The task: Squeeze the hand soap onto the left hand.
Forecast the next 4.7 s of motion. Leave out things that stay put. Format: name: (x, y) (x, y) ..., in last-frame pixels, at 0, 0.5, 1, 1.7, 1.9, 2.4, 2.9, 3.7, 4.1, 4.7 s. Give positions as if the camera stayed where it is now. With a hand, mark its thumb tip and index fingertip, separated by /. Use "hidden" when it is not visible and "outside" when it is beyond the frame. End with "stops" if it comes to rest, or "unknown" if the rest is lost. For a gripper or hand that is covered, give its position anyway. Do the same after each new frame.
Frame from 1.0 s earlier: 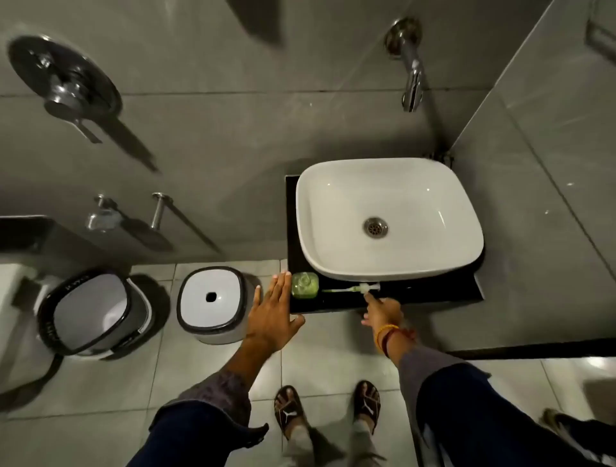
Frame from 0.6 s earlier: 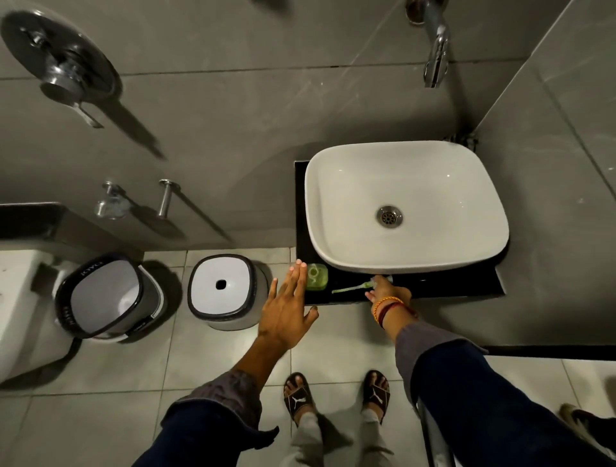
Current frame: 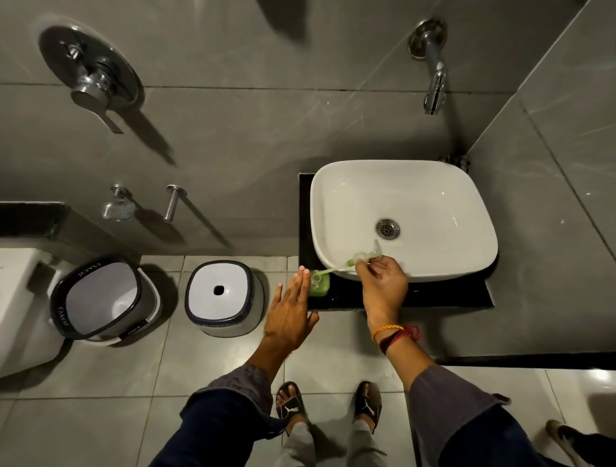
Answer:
white soap pump with dip tube: (356, 261) (317, 273) stops
right hand: (358, 262)/(367, 260) (313, 279)/(320, 273) (307, 275)/(320, 271) (307, 278)/(322, 280) (304, 277)/(322, 273) (302, 277)/(319, 266) (309, 277)/(321, 275) (305, 278)/(325, 280) (308, 272)/(325, 278) (303, 274)/(320, 272)

